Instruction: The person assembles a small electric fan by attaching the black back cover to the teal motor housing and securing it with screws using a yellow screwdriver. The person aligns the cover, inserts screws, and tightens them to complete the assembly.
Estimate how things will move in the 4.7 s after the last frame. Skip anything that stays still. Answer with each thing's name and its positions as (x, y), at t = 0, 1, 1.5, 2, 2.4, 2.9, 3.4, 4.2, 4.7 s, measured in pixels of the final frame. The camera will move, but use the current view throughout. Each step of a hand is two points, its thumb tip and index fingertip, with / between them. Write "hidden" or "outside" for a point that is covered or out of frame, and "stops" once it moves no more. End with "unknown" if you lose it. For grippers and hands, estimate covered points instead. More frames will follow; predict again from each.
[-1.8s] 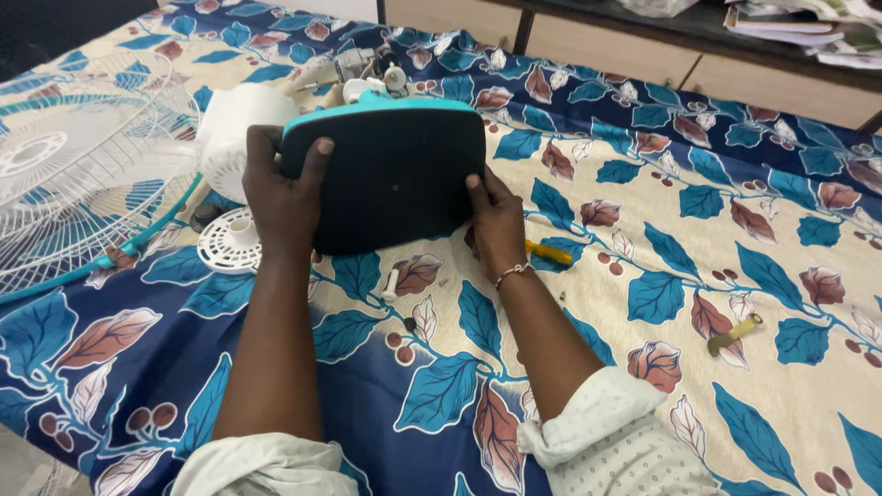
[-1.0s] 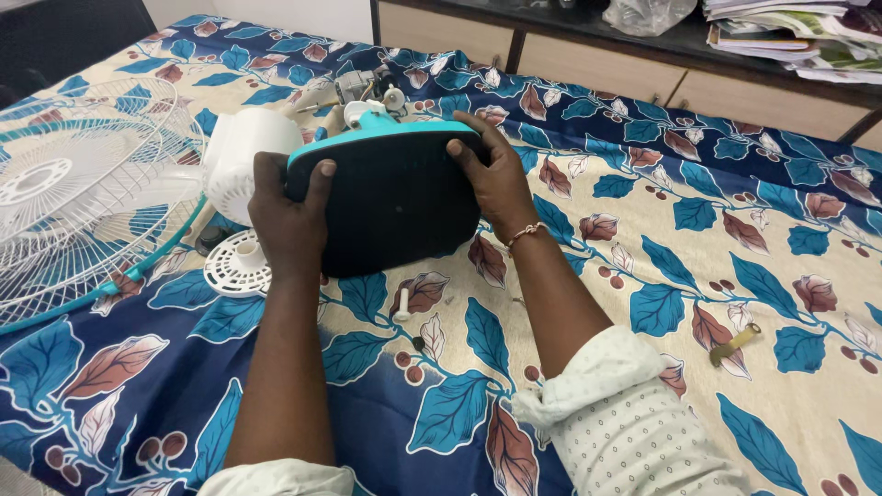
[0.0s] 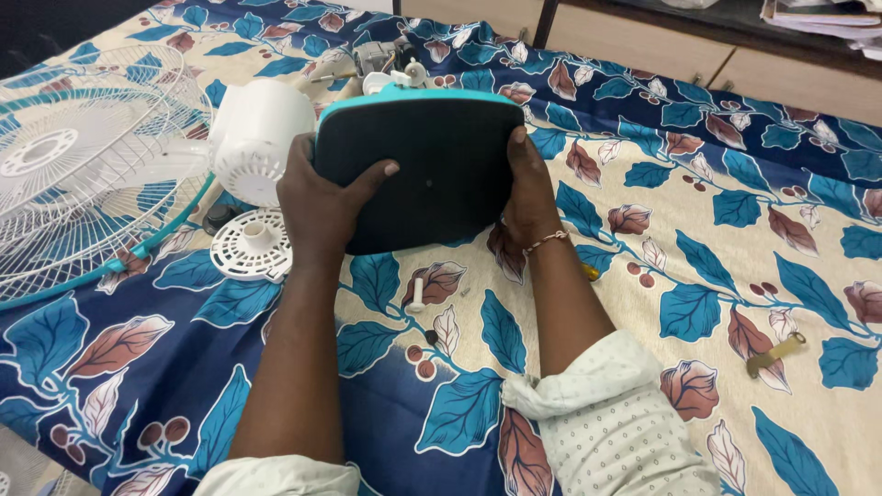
teal fan base with black cover: (423, 175) (406, 149) (404, 160) (413, 165) (425, 174) (437, 168) (434, 172) stops
left hand: (394, 164)/(331, 149) (351, 139)/(322, 138) (351, 140)/(318, 147) (365, 149)/(330, 159) (385, 150)/(344, 162) (400, 170)/(332, 118) (399, 181)/(372, 152) (392, 188)/(353, 147) (383, 168)/(334, 122)
right hand: (512, 127)/(489, 118) (480, 150)/(473, 131) (477, 158)/(470, 136) (494, 117)/(488, 102) (525, 110)/(497, 104) (540, 115)/(499, 115) (527, 120)/(535, 107) (352, 160)/(362, 106) (349, 153)/(359, 110)

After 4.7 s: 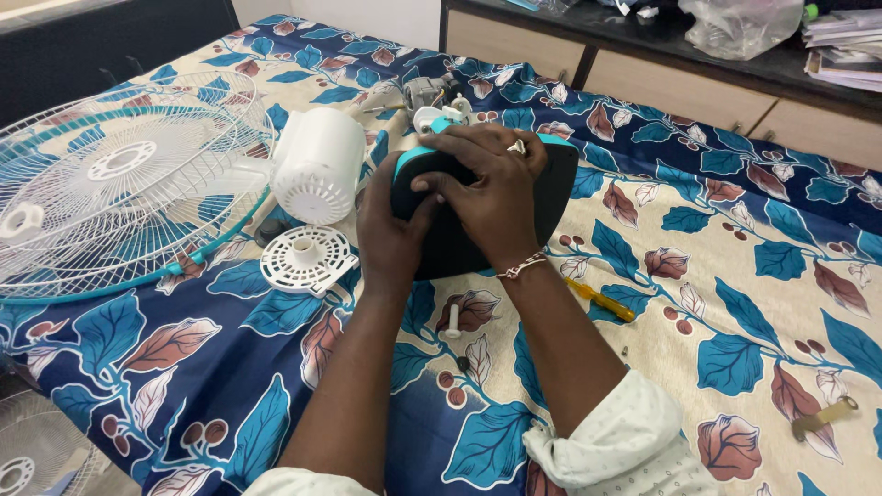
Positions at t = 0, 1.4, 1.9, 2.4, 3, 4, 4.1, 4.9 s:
teal fan base with black cover: (482, 204) (485, 205) (473, 194) (468, 185) (485, 167) (487, 153) (490, 151) (527, 201)
left hand: (439, 198)/(398, 154) (442, 180)/(401, 163) (420, 167)/(385, 161) (407, 160)/(376, 161) (452, 233)/(423, 183) (449, 212)/(429, 181) (457, 214)/(438, 181) (491, 255)/(463, 214)
right hand: (414, 183)/(426, 144) (436, 152)/(424, 142) (580, 126)/(577, 115) (564, 144)/(540, 139) (580, 136)/(561, 131) (605, 127)/(565, 148) (605, 124)/(572, 148) (608, 301)/(605, 292)

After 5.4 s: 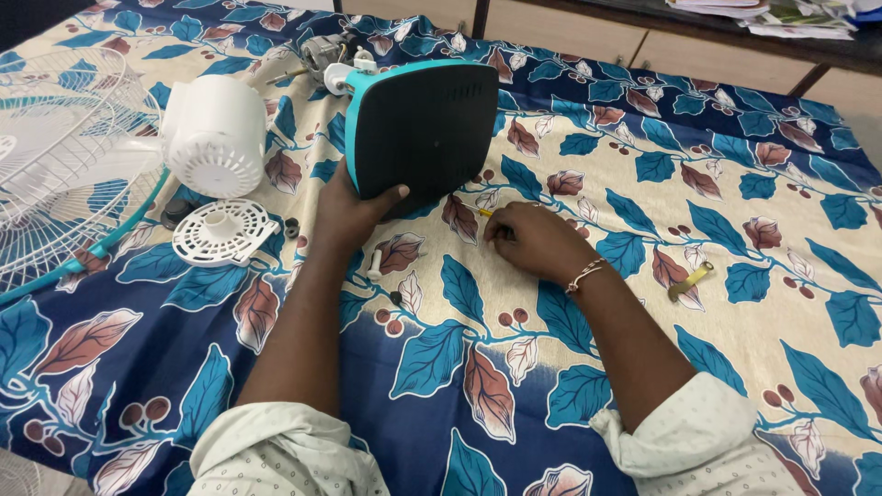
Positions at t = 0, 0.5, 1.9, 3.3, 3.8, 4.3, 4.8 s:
small black rubber foot: (395, 298) (395, 298) (395, 298) hidden (438, 209) (446, 191) (444, 185)
small metal screw: hidden (504, 250) (505, 235) (400, 271) (445, 209) (451, 192) (455, 186)
left hand: (404, 191)/(373, 152) (406, 192)/(374, 158) (408, 192)/(378, 159) (400, 209)/(358, 202) (445, 218)/(433, 215) (441, 193)/(441, 189) (435, 185)/(442, 183)
right hand: (496, 243)/(489, 239) (515, 262)/(509, 249) (509, 239)/(508, 224) (406, 275)/(402, 266) (455, 198)/(457, 192) (461, 195)/(461, 185) (466, 194)/(464, 183)

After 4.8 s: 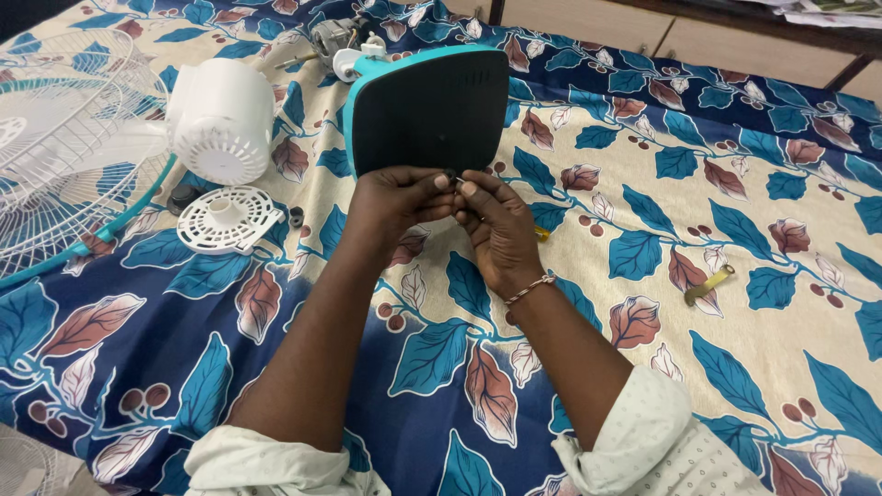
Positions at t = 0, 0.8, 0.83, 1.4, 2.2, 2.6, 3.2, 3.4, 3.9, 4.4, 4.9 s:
left hand: (438, 178)/(446, 176) (441, 177)/(443, 175) (440, 178)/(441, 176) (453, 192)/(449, 176) (439, 183)/(449, 180) (443, 185)/(453, 180) (449, 190)/(455, 182) (452, 200)/(454, 187) (437, 181)/(451, 175) (438, 182)/(448, 176) (441, 191)/(451, 183)
right hand: (470, 188)/(469, 177) (490, 177)/(488, 172) (493, 175)/(491, 171) (487, 180)/(483, 168) (476, 186)/(467, 177) (472, 187)/(462, 180) (465, 187)/(462, 181) (465, 188)/(462, 184) (464, 184)/(462, 174) (463, 186)/(461, 176) (458, 197)/(454, 184)

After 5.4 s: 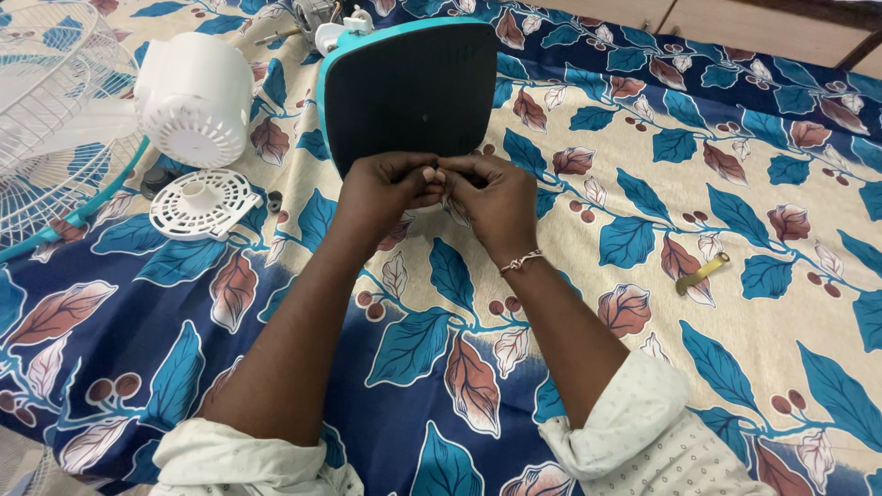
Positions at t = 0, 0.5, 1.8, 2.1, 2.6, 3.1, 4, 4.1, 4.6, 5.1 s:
small black rubber foot: (434, 167) (440, 167) (442, 168) (441, 170) (439, 177) (441, 167) (428, 190) stops
left hand: (431, 172)/(437, 160) (431, 173)/(434, 162) (434, 174)/(439, 160) (427, 168)/(432, 158) (433, 174)/(433, 165) (433, 169)/(439, 158) (275, 213)/(264, 203) (277, 206)/(267, 198) (274, 200)/(266, 190) (273, 199)/(268, 184)
right hand: (442, 175)/(446, 161) (449, 172)/(445, 164) (448, 177)/(447, 165) (457, 168)/(449, 161) (448, 184)/(445, 167) (447, 176)/(448, 162) (434, 196)/(431, 191) stops

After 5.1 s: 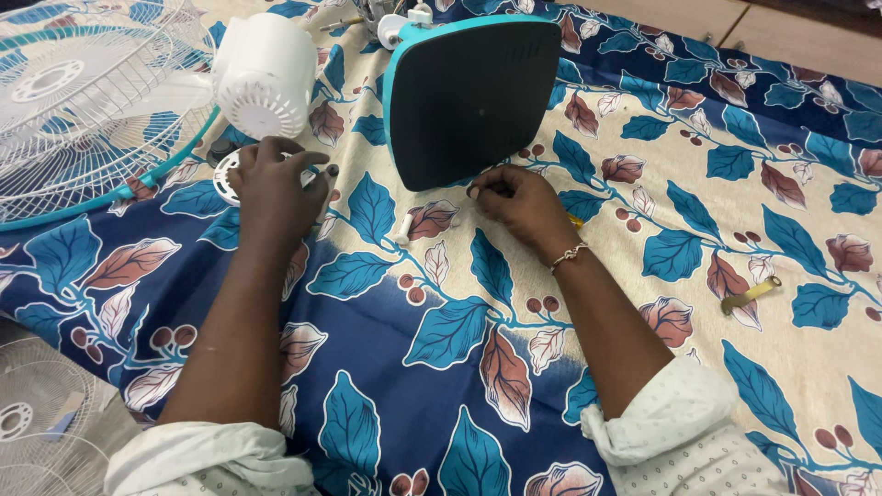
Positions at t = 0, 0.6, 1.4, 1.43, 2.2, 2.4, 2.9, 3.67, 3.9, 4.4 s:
small black rubber foot: (471, 185) (471, 188) (474, 187) (474, 187) (485, 168) (489, 168) (494, 146) (408, 67) (411, 81) (405, 77)
left hand: (326, 182)/(323, 168) (322, 173)/(323, 174) (327, 177)/(319, 174) (327, 177)/(319, 175) (338, 120)/(327, 97) (391, 80)/(365, 21) (415, 78)/(398, 33) (407, 90)/(396, 32) stops
right hand: (481, 196)/(475, 190) (477, 197)/(474, 192) (476, 194)/(476, 184) (476, 194)/(476, 185) (485, 176)/(482, 167) (491, 171)/(487, 157) (497, 153)/(494, 143) (414, 76)/(413, 58) (418, 86)/(416, 67) (410, 85)/(409, 68)

